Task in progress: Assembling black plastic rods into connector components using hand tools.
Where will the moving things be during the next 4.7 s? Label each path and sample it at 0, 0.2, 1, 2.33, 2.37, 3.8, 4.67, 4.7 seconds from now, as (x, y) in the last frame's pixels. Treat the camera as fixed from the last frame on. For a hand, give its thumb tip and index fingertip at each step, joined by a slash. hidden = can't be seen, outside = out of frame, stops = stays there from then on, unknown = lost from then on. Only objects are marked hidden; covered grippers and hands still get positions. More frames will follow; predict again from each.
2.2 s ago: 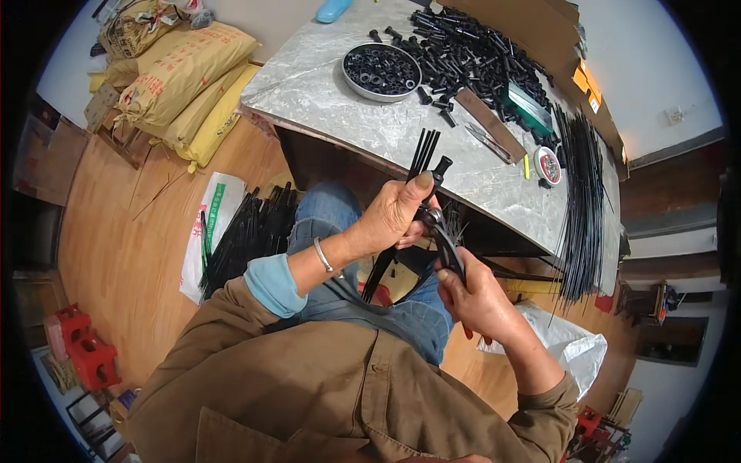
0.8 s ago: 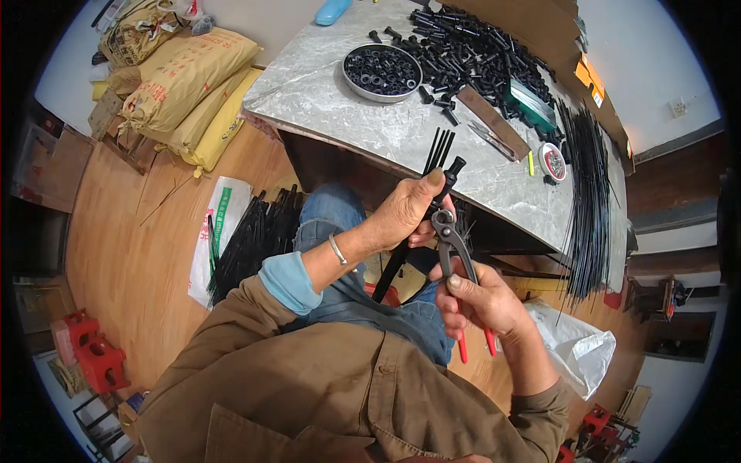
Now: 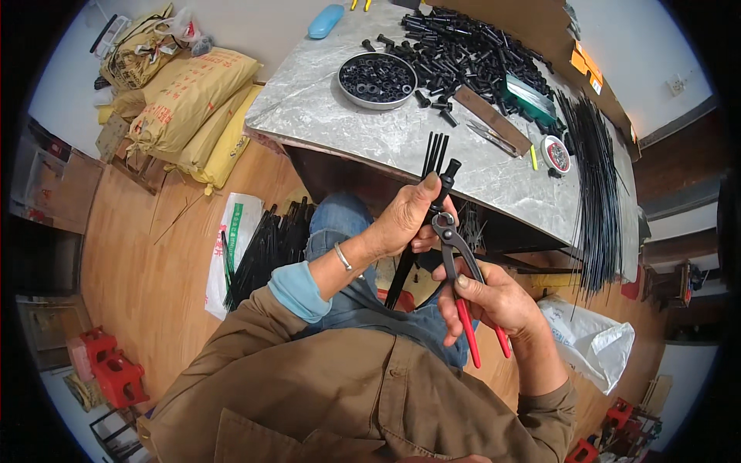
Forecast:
red-handled pincers: (467, 281) (470, 282) (485, 276) (499, 179) stops
black rod assembly with connectors: (421, 220) (421, 220) (421, 225) (394, 164) (402, 175) (441, 272) (428, 270) (427, 267)
left hand: (431, 173)/(451, 225) (434, 176)/(452, 229) (431, 177)/(449, 225) (328, 72)/(362, 101) (316, 81)/(351, 106) (471, 215)/(461, 240) (459, 187)/(455, 188) (451, 174)/(447, 174)
right hand: (460, 276)/(438, 278) (461, 277)/(441, 280) (471, 279)/(461, 275) (445, 260)/(439, 247) (439, 279)/(429, 262) (453, 254)/(451, 253) (446, 235)/(443, 229) (445, 234)/(443, 230)

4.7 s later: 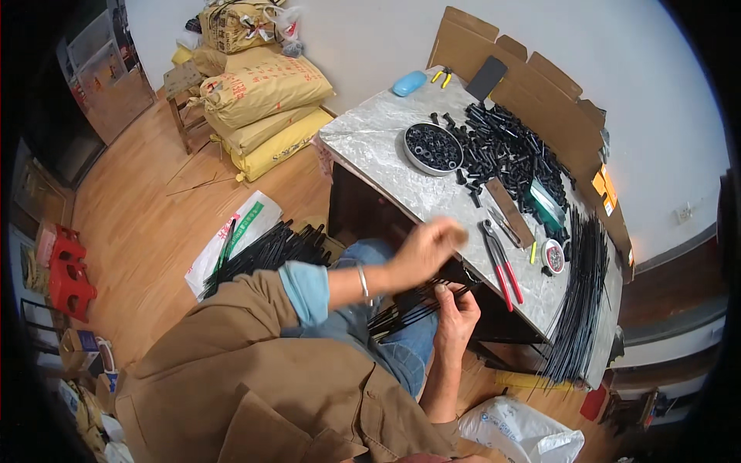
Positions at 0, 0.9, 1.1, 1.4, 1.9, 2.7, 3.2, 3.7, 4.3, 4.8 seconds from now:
black rod assembly with connectors: (419, 309) (427, 269) (427, 275) (424, 280) (428, 284) (432, 282) (431, 298) (426, 281) (421, 277) (419, 281)
left hand: (465, 239)/(462, 240) (457, 220)/(459, 233) (452, 228)/(458, 237) (446, 231)/(450, 237) (451, 237)/(452, 240) (456, 254)/(462, 246) (458, 269)/(470, 279) (459, 253)/(458, 238) (449, 261)/(443, 254) (451, 263)/(441, 264)
right hand: (444, 287)/(442, 283) (433, 255)/(430, 257) (433, 259)/(429, 263) (433, 261)/(427, 263) (434, 264)/(429, 267) (443, 264)/(437, 275) (433, 288)/(438, 299) (433, 257)/(430, 276) (435, 267)/(429, 281) (425, 274)/(423, 282)

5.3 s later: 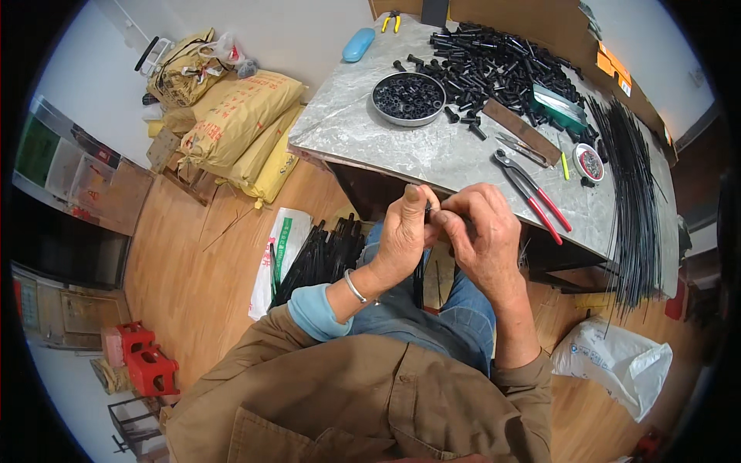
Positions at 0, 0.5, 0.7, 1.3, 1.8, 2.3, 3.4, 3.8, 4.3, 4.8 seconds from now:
red-handled pincers: (530, 192) (519, 182) (525, 179) (491, 232) (472, 260) (473, 254) (479, 284) (473, 287) (579, 159) (583, 147)
black rod assembly with connectors: (421, 255) (416, 260) (411, 273) (401, 271) (408, 259) (412, 269) (419, 266) (419, 268) (425, 257) (437, 247)
left hand: (409, 184)/(433, 220) (398, 191)/(425, 228) (407, 188)/(442, 225) (411, 187)/(443, 217) (419, 202)/(440, 225) (406, 199)/(429, 235) (433, 204)/(454, 247) (433, 202)/(451, 249) (425, 192)/(460, 228) (449, 192)/(465, 220)
right hand: (445, 217)/(457, 206) (520, 193)/(535, 188) (527, 191)/(541, 193) (508, 239)/(514, 227) (476, 275)/(474, 250) (471, 264)/(484, 240) (472, 288)/(465, 303) (460, 288)/(470, 317) (581, 168)/(585, 162) (582, 156)/(590, 157)

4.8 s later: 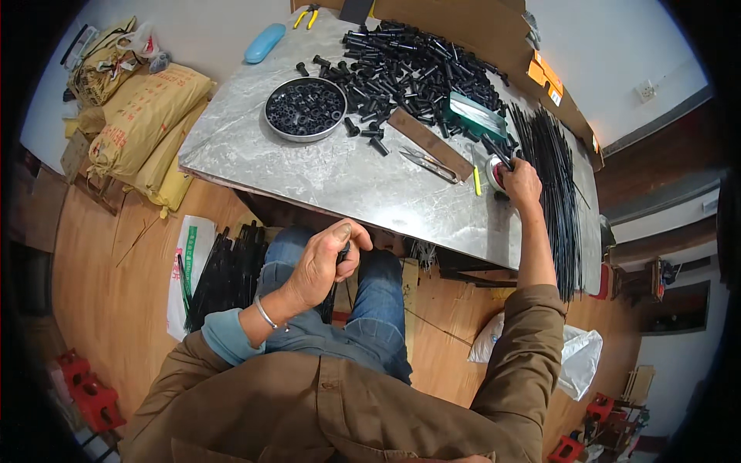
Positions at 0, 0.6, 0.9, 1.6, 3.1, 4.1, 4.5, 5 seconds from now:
red-handled pincers: (504, 159) (510, 156) (513, 156) (403, 207) (386, 225) (382, 233) (385, 234) (370, 257)
black rod assembly with connectors: (333, 284) (332, 294) (332, 296) (300, 297) (296, 298) (302, 295) (303, 297) (285, 295)
left hand: (344, 225)/(364, 250) (348, 235)/(367, 258) (347, 252)/(374, 258) (314, 250)/(344, 242) (296, 253)/(329, 240) (289, 245)/(326, 231) (290, 244)/(327, 231) (265, 224)/(314, 249)
right hand: (501, 168)/(510, 169) (510, 170)/(516, 167) (513, 170)/(519, 166) (360, 214)/(354, 218) (336, 225)/(331, 241) (324, 242)/(319, 246) (322, 244)/(317, 248) (310, 289)/(303, 271)

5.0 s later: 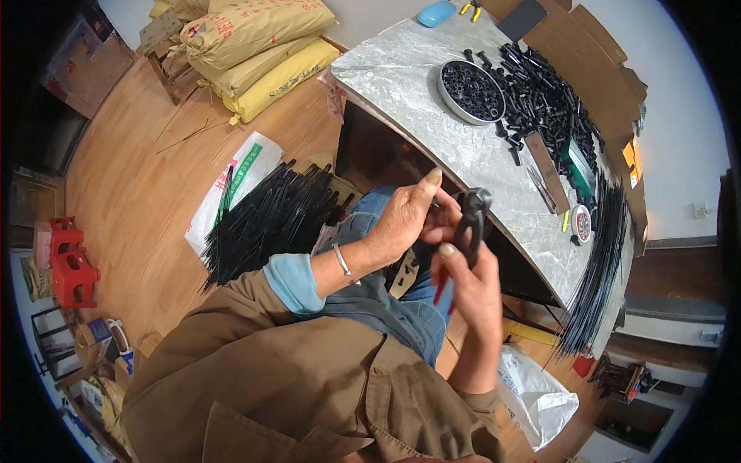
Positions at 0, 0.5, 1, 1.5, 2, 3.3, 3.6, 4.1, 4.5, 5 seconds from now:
red-handled pincers: (465, 243) (479, 288) (490, 295) (487, 287) (531, 207) (569, 235) stops
black rod assembly with connectors: (413, 245) (416, 253) (424, 261) (423, 266) (278, 121) (285, 184) (289, 183) (298, 181) hidden hidden
bundle of thin black rods: hidden hidden hidden hidden hidden hidden (605, 259) (626, 265) (686, 238) (614, 171)
left hand: (437, 173)/(455, 215) (461, 191)/(458, 246) (471, 199)/(459, 250) (477, 208)/(463, 249) outside (287, 195)/(274, 187) (296, 194)/(283, 184) (303, 185)/(297, 180) (452, 203)/(454, 209) (631, 187)/(625, 201)
right hand: (443, 248)/(437, 230) (461, 292)/(443, 272) (458, 288)/(453, 284) (462, 288)/(465, 283) (526, 206)/(544, 202) (611, 254)/(615, 263) (603, 257)/(607, 267) (628, 258)/(630, 266) (673, 248)/(671, 256) (579, 254)/(570, 259)

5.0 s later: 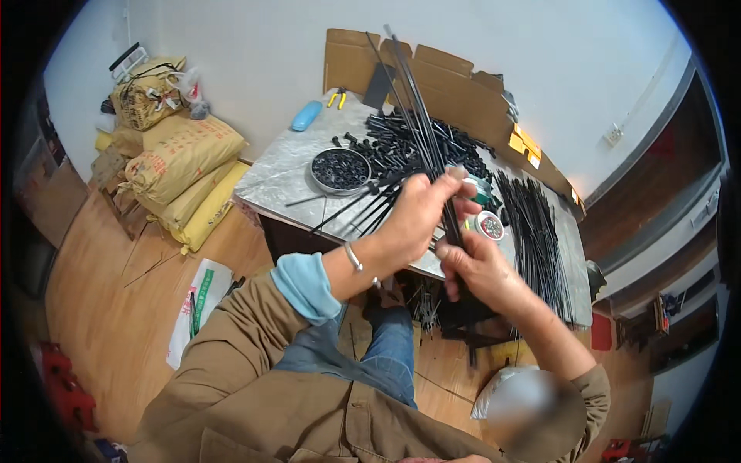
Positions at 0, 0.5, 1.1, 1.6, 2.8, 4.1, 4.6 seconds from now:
bundle of thin black rods: (435, 168) (459, 91) (428, 152) (429, 175) (413, 236) (429, 206) (433, 205)
left hand: (455, 169)/(467, 182) (480, 79)/(488, 100) (435, 94)/(444, 125) (450, 124)/(457, 130) (415, 252)/(424, 257) (444, 211)/(451, 214) (445, 213)/(451, 216)
right hand: (441, 247)/(441, 256) (417, 186)/(414, 189) (411, 227)/(410, 227) (419, 261)/(412, 253) (448, 194)/(443, 167) (426, 232)/(421, 216) (468, 181)/(468, 183)

